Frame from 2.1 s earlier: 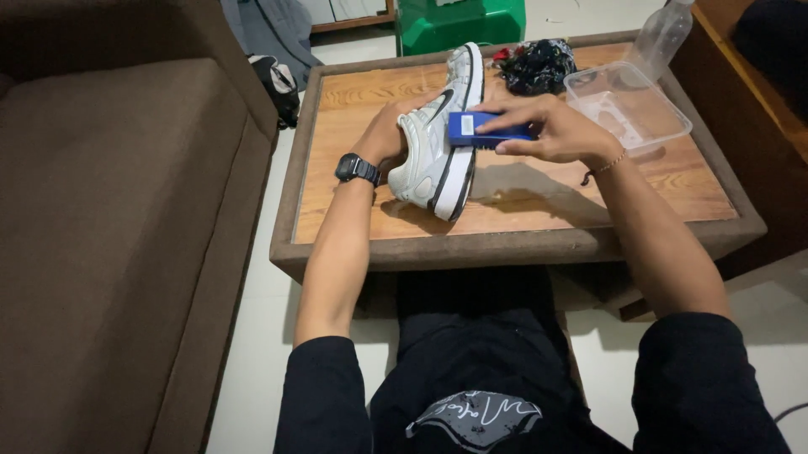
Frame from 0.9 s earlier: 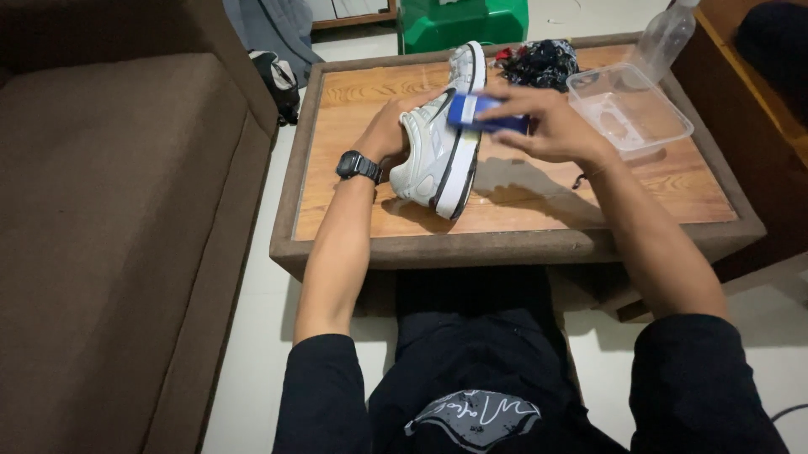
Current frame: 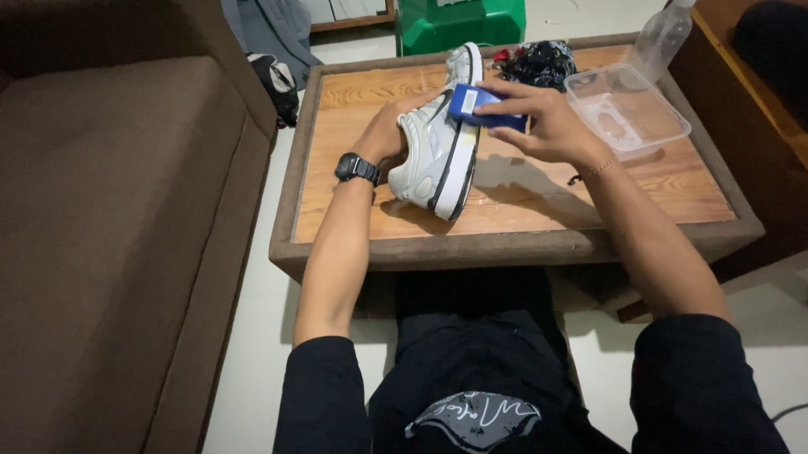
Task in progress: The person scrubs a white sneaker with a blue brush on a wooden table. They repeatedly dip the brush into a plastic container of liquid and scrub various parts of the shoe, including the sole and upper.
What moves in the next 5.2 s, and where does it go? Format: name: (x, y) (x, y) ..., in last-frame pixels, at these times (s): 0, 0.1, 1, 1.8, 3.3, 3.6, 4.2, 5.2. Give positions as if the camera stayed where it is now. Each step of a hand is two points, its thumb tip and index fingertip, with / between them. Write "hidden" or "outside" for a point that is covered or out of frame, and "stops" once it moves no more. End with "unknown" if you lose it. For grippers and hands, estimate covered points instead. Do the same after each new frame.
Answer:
blue scrub brush: (489, 108) (486, 123) (488, 108) (485, 126) (485, 128) (486, 128) (488, 108) (488, 109)

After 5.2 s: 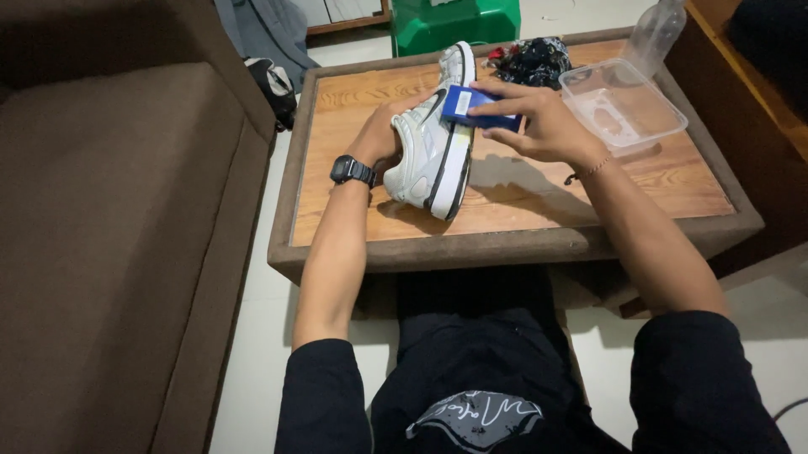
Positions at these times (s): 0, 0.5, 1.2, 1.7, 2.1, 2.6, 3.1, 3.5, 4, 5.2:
blue scrub brush: (481, 108) (482, 108) (482, 117) (481, 115) (480, 122) (619, 60) (597, 97) (461, 120) (445, 137) (449, 140)
right hand: (483, 131)/(468, 116) (490, 135)/(469, 111) (488, 147)/(472, 119) (487, 143)/(471, 119) (482, 144)/(465, 125) (617, 74)/(621, 43) (605, 121)/(606, 93) (463, 126)/(446, 130) (452, 155)/(438, 124) (463, 152)/(426, 140)

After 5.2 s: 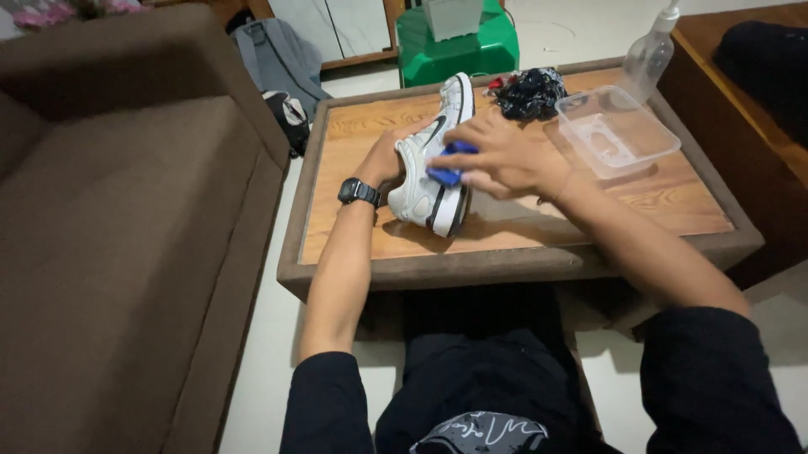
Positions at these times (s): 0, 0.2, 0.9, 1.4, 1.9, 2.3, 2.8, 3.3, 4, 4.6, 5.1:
blue scrub brush: (452, 161) (464, 138) (460, 130) (464, 136) (465, 133) (468, 125) stops
left hand: (431, 149)/(437, 117) (434, 148)/(440, 116) (420, 145)/(433, 113) stops
right hand: (465, 172)/(431, 161) (459, 156)/(446, 143) (475, 152)/(443, 141) (471, 153)/(449, 142) (473, 157)/(446, 141) (477, 148)/(449, 136) (478, 147)/(452, 132) (474, 136)/(451, 121) (473, 150)/(451, 131) stops

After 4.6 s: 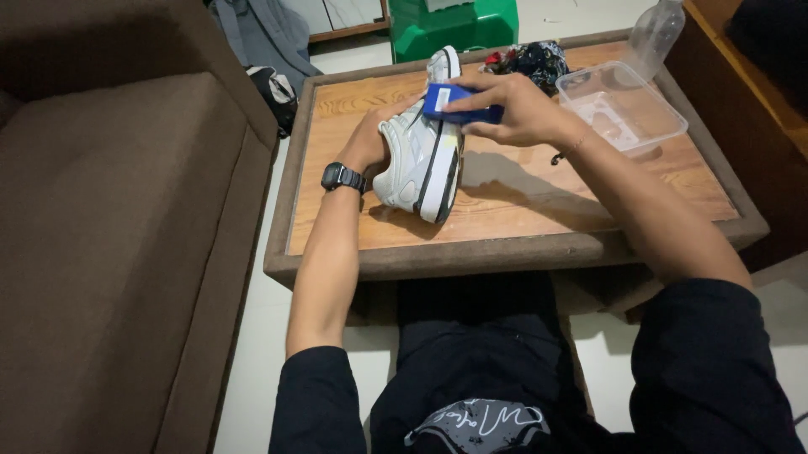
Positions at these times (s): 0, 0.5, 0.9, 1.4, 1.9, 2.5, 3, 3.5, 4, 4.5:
blue scrub brush: (462, 103) (463, 104) (463, 120) (459, 122) (460, 120) (461, 110) stops
right hand: (469, 132)/(444, 110) (470, 131)/(444, 111) (467, 149)/(444, 130) (466, 151)/(441, 129) (467, 145)/(440, 127) (470, 138)/(445, 118) stops

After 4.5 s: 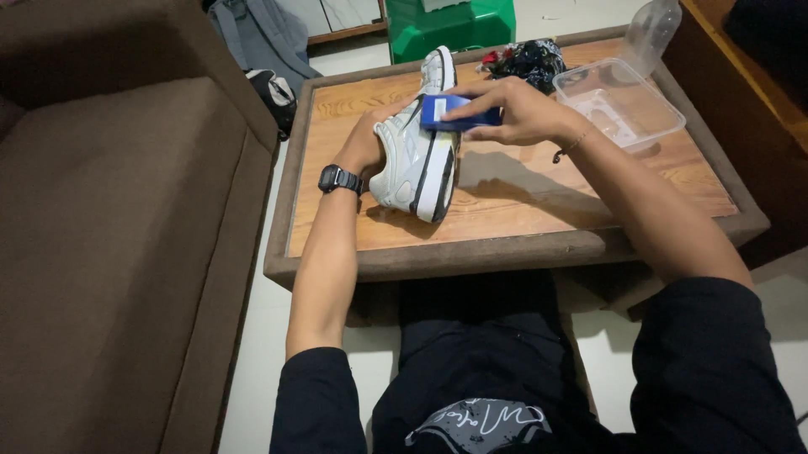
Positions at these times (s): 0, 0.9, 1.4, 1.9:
blue scrub brush: (460, 112) (460, 118) (519, 65) (610, 106)
right hand: (472, 139)/(444, 121) (468, 145)/(441, 123) (527, 76)/(505, 48) (604, 119)/(598, 87)

